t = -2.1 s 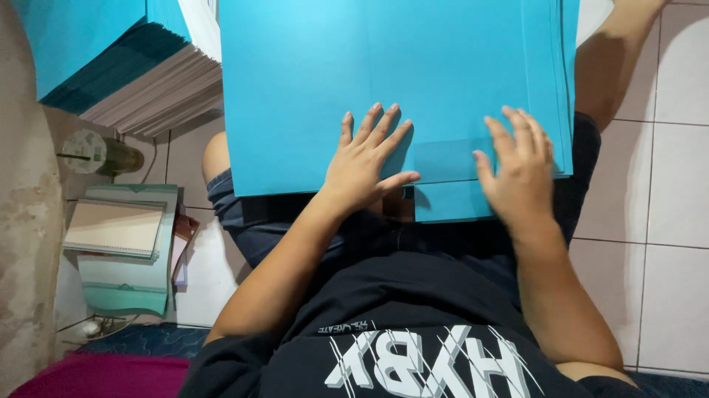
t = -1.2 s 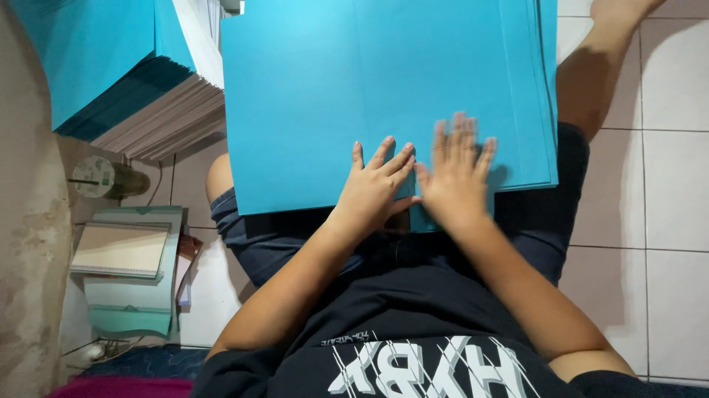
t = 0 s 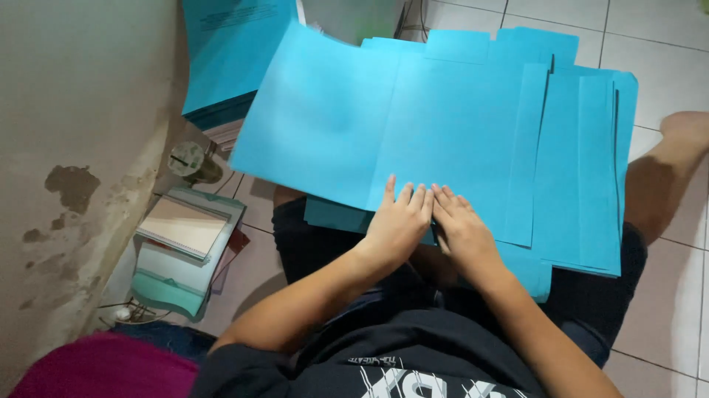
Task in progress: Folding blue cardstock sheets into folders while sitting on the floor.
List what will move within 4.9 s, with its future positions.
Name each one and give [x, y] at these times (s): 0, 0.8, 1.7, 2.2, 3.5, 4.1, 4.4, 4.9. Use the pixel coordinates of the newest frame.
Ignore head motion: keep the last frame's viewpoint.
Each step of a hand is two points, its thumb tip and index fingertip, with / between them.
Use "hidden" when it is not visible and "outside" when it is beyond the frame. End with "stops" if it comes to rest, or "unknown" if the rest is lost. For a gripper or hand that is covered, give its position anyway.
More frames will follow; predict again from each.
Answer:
blue cardstock folder sheet: [393, 135] [381, 132] [374, 129] [374, 126] [375, 126] [450, 156] [476, 192] [442, 148]
left hand: [421, 211]/[432, 192] [437, 230]/[461, 203] [451, 238]/[473, 211] [449, 237]/[473, 209] [459, 232]/[473, 206] [451, 261]/[474, 262] [389, 209]/[403, 203] [367, 128]/[342, 98]
right hand: [436, 225]/[428, 197] [495, 223]/[520, 179] [477, 203]/[491, 170] [489, 129]/[507, 101] [484, 136]/[502, 109] [604, 207]/[597, 196] [610, 204]/[595, 192] [529, 152]/[549, 128]

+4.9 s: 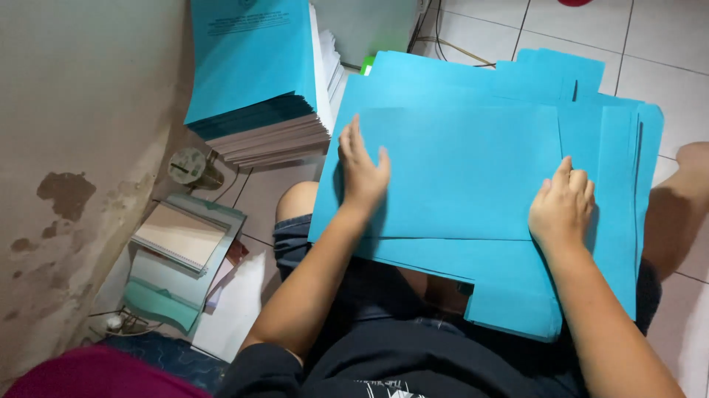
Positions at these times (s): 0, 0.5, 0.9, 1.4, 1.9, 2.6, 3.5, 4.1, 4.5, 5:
blue cardstock folder sheet: [456, 174] [459, 177] [457, 174] [459, 175] [470, 177] [461, 173] [456, 167] [457, 178] [462, 179] [439, 98]
left hand: [380, 149]/[356, 117] [428, 172]/[413, 140] [424, 157]/[405, 123] [405, 149]/[380, 119] [417, 152]/[391, 120] [401, 174]/[383, 141] [444, 151]/[441, 117] [400, 185]/[389, 150] [416, 223]/[399, 182] [340, 182]/[345, 165]
right hand: [547, 183]/[570, 159] [458, 219]/[473, 180] [486, 144]/[520, 117] [499, 140]/[523, 114] [514, 175]/[547, 147] [513, 170]/[540, 142] [456, 152]/[470, 121] [516, 200]/[542, 173] [557, 204]/[577, 187] [560, 120]/[562, 79]

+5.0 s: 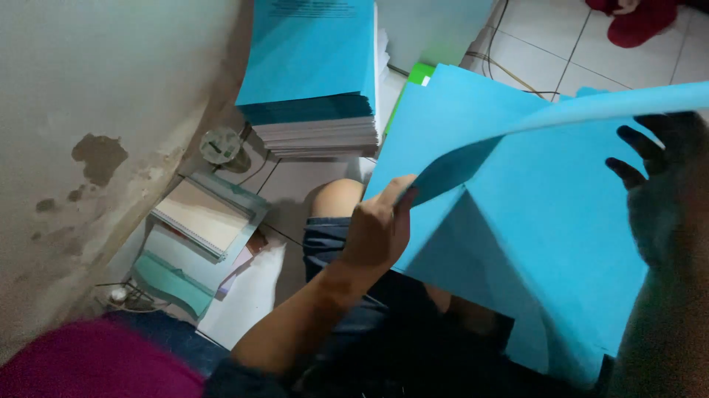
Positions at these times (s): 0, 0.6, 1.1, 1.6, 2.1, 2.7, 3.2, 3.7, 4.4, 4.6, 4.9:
blue cardstock folder sheet: [532, 127] [313, 36] [304, 53] [302, 56] [323, 62] stops
blue cardstock folder sheet: [532, 227] [532, 227] [532, 227] [532, 227] [532, 227] [493, 210] [496, 202] [487, 200] [491, 198] stops
left hand: [415, 197]/[418, 180] [250, 44]/[214, 20] [266, 97]/[239, 72] [267, 100]/[247, 80] [281, 113]/[248, 87] [514, 342]/[551, 295] [527, 358]/[556, 297] [530, 303]/[552, 283] [537, 322]/[547, 281] [537, 325]/[545, 281] [518, 297]/[544, 282]
right hand: [657, 172]/[666, 131] [392, 51]/[389, 19] [352, 78]/[360, 58] [339, 96]/[353, 59] [354, 107]/[369, 61] [554, 353]/[567, 306] [591, 348]/[590, 337] [548, 307]/[584, 277] [556, 283]/[594, 257] [576, 284]/[613, 260] [684, 345]/outside

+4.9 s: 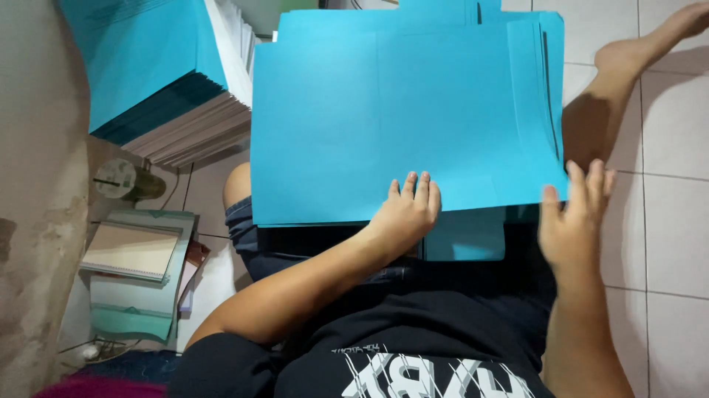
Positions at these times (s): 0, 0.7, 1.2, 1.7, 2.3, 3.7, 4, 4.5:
blue cardstock folder sheet: [399, 124] [337, 118] [334, 118] [333, 121] [336, 118] [447, 145] [396, 126] [395, 139]
left hand: [418, 207]/[433, 184] [416, 210]/[429, 180] [419, 215]/[449, 185] [425, 209]/[449, 183] [425, 213]/[450, 184] [322, 185]/[323, 172] [288, 98]/[269, 75] [406, 183]/[391, 138]
right hand: [550, 189]/[569, 164] [446, 211]/[449, 175] [445, 120]/[454, 85] [447, 120]/[457, 85] [449, 140]/[460, 103] [568, 153]/[584, 121] [485, 110]/[510, 79] [415, 143]/[413, 112]

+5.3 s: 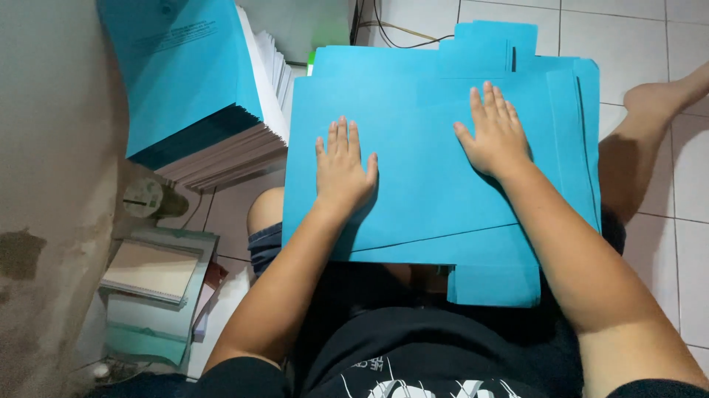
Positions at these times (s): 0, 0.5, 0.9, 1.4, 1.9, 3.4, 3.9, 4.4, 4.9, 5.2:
blue cardstock folder sheet: [415, 166] [424, 168] [415, 168] [426, 169] [423, 168] [308, 94] [169, 85] [168, 93] [170, 88] [180, 102]
left hand: [375, 158]/[354, 127] [405, 186]/[389, 154] [359, 149]/[338, 122] [338, 174]/[323, 144] [383, 155]/[377, 125] [227, 202]/[241, 191] [131, 120]/[112, 110] [145, 138]/[123, 124] [148, 135]/[130, 123] [173, 161]/[132, 144]
right hand: [453, 129]/[469, 96] [413, 201]/[416, 161] [435, 150]/[448, 115] [475, 156]/[492, 118] [405, 173]/[405, 133] [379, 156]/[388, 102] [230, 71]/[222, 30] [212, 117]/[224, 74] [222, 112]/[230, 74] [258, 135]/[256, 77]

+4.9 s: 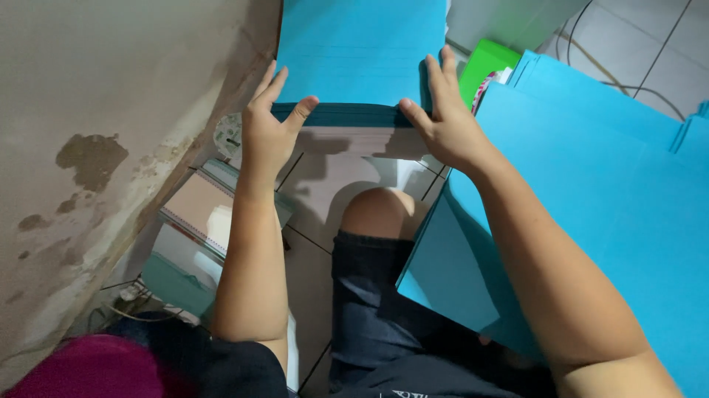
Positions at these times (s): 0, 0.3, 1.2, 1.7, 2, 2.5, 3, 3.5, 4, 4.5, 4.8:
blue cardstock folder sheet: [360, 46] [386, 74] stops
blue cardstock folder sheet: [587, 232] [587, 232] [554, 222] [558, 220] [559, 219] [562, 219] [554, 215] [556, 213] [564, 217] [503, 157] [484, 155]
left hand: [314, 98]/[286, 66] [354, 159]/[325, 125] outside/[649, 364] [556, 391]/[649, 361] [573, 392]/[636, 366] [601, 377]/[609, 359] [608, 365]/[637, 358] [604, 395]/[632, 350] [614, 372]/[629, 372] [606, 342]/[641, 331] [508, 365]/[598, 315]
right hand: [406, 101]/[431, 54] [478, 173]/[520, 99] outside outside outside outside [644, 389]/[684, 362] [674, 368]/outside outside/[661, 366] [593, 349]/[596, 310] [652, 379]/[669, 344]

